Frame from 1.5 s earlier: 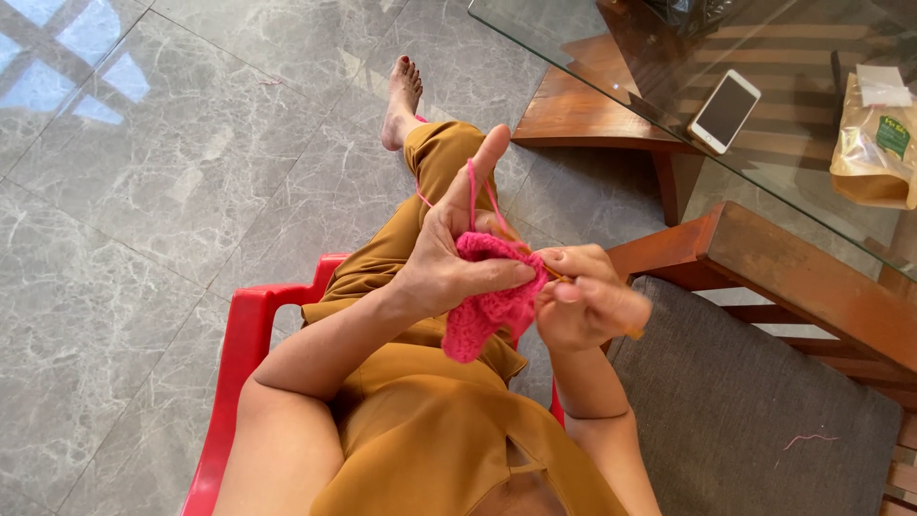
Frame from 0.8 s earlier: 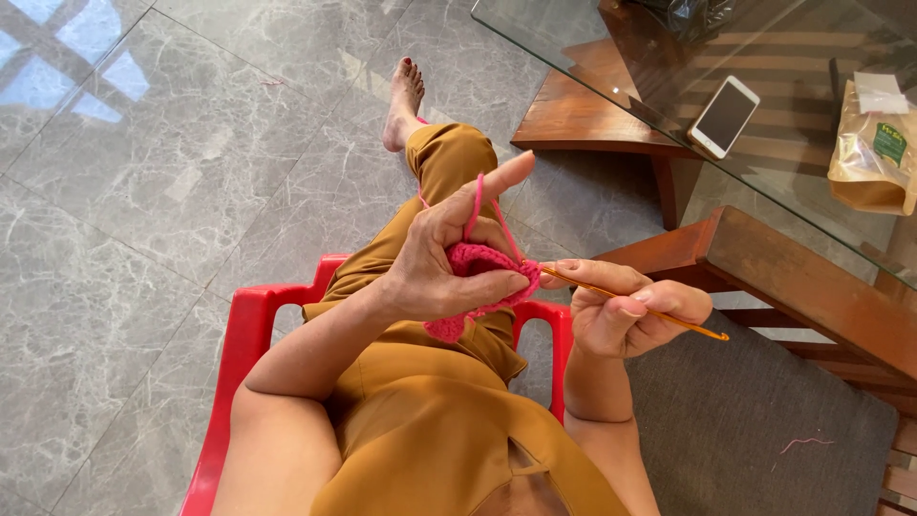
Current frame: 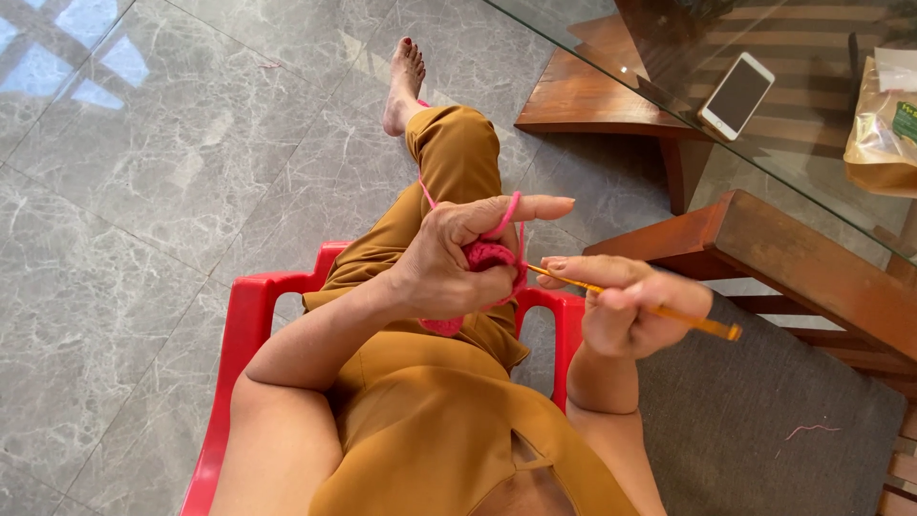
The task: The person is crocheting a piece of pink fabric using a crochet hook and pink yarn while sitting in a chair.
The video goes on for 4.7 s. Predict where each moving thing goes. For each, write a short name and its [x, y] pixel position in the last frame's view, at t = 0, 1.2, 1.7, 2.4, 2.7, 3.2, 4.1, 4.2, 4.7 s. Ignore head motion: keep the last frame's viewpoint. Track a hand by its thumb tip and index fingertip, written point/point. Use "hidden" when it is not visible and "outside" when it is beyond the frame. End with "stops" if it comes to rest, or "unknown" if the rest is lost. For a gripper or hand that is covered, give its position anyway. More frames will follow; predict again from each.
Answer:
orange crochet hook: [623, 298] [617, 234] [593, 239] [570, 247] [558, 248] [583, 255] [614, 300] [617, 296] [640, 289]
pink crocheted fabric: [480, 275] [493, 276] [505, 259] [500, 261] [502, 260] [487, 277] [451, 291] [452, 292] [475, 278]
left hand: [506, 269]/[560, 217] [534, 265]/[540, 199] [545, 251]/[519, 165] [534, 250]/[500, 139] [547, 258]/[513, 150] [527, 262]/[516, 140] [492, 290]/[549, 221] [491, 286]/[549, 221] [515, 274]/[544, 225]
right hand: [624, 291]/[634, 292] [630, 232]/[631, 227] [600, 238]/[619, 246] [568, 255]/[596, 259] [539, 259]/[563, 275] [596, 273]/[608, 267] [624, 314]/[636, 303] [623, 308]/[636, 299] [648, 290]/[660, 286]

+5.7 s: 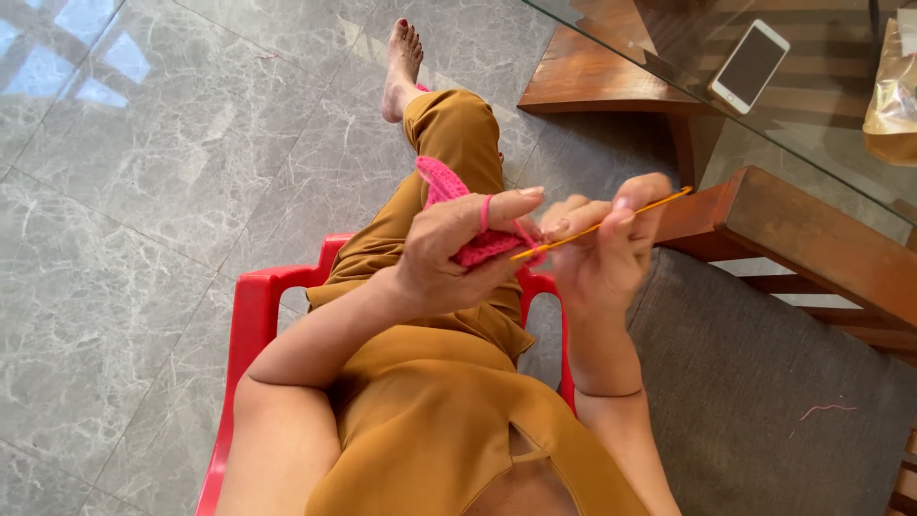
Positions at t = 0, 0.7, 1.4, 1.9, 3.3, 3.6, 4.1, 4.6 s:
orange crochet hook: [602, 224] [442, 154] [336, 128] [265, 69] [364, 45] [405, 41] [425, 55] [415, 86]
pink crocheted fabric: [476, 229] [417, 220] [340, 201] [280, 145] [345, 105] [354, 105] [368, 121] [372, 135]
left hand: [533, 253]/[535, 198] [409, 160]/[423, 144] [319, 138]/[318, 121] [251, 83]/[251, 67] [343, 65]/[334, 40] [357, 61]/[329, 20] [388, 122]/[332, 35] [388, 114]/[348, 30]
right hand: [623, 222]/[625, 217] [722, 286]/[720, 223] [583, 251]/[586, 215] [450, 191]/[456, 152] [383, 45]/[373, 41] [393, 34]/[401, 52] [415, 48]/[422, 65] [420, 92]/[437, 97]

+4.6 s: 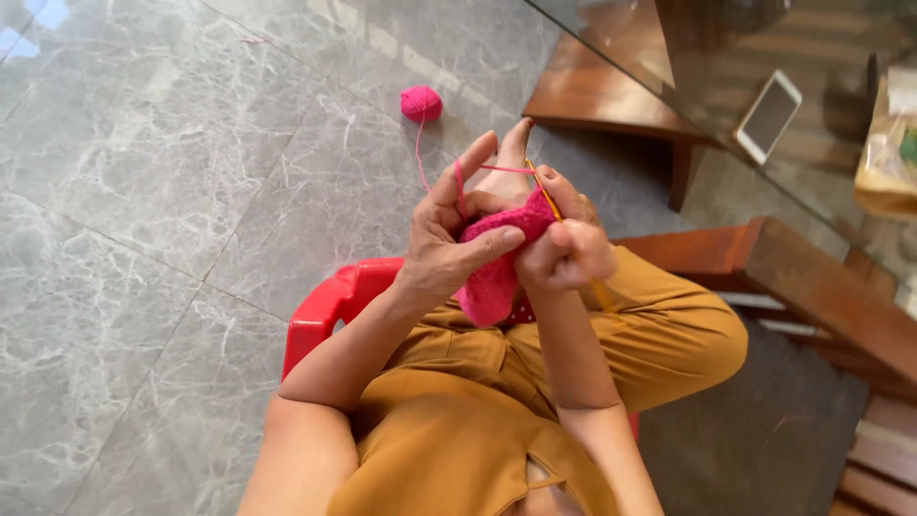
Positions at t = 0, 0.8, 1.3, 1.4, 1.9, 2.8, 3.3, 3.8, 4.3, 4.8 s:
orange crochet hook: [559, 218] [608, 205] [588, 222] [594, 230] [562, 273] [588, 205] [593, 217] [579, 291] [556, 278] [582, 240]
pink crocheted fabric: [502, 255] [505, 260] [517, 260] [504, 259] [534, 232] [479, 256] [466, 261] [465, 257] [453, 281] [457, 279]
left hand: [520, 234]/[483, 136] [444, 184]/[448, 152] [479, 234]/[444, 116] [477, 199]/[453, 127] [521, 278]/[494, 156] [521, 262]/[513, 173] [508, 252]/[509, 183] [508, 242]/[502, 186] [493, 264]/[493, 185] [488, 259]/[495, 236]
right hand: [571, 231]/[578, 229] [632, 202]/[618, 201] [600, 222]/[585, 217] [592, 232]/[585, 224] [547, 274]/[564, 268] [602, 204]/[590, 203] [596, 216]/[585, 216] [531, 265]/[529, 269] [539, 296]/[546, 270] [585, 244]/[577, 242]

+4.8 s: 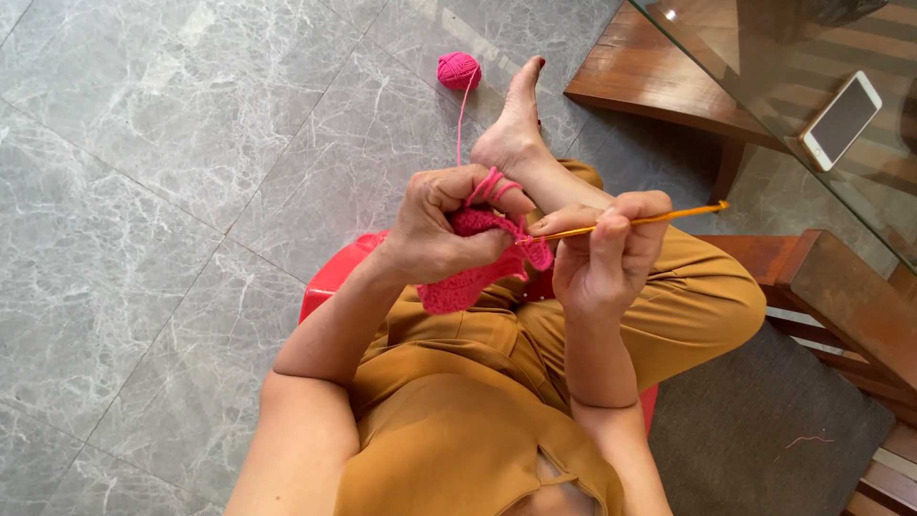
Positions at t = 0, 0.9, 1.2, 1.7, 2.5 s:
orange crochet hook: [622, 224] [547, 258] [602, 252] [631, 247] [548, 242]
pink crocheted fabric: [481, 259] [490, 277] [485, 274] [472, 278] [489, 262]
left hand: [516, 240]/[525, 215] [533, 230]/[478, 105] [524, 245]/[499, 105] [514, 256]/[529, 132] [530, 223]/[476, 121]
right hand: [625, 228]/[616, 225] [535, 252]/[551, 256] [597, 257]/[610, 246] [626, 241]/[625, 239] [535, 236]/[551, 244]

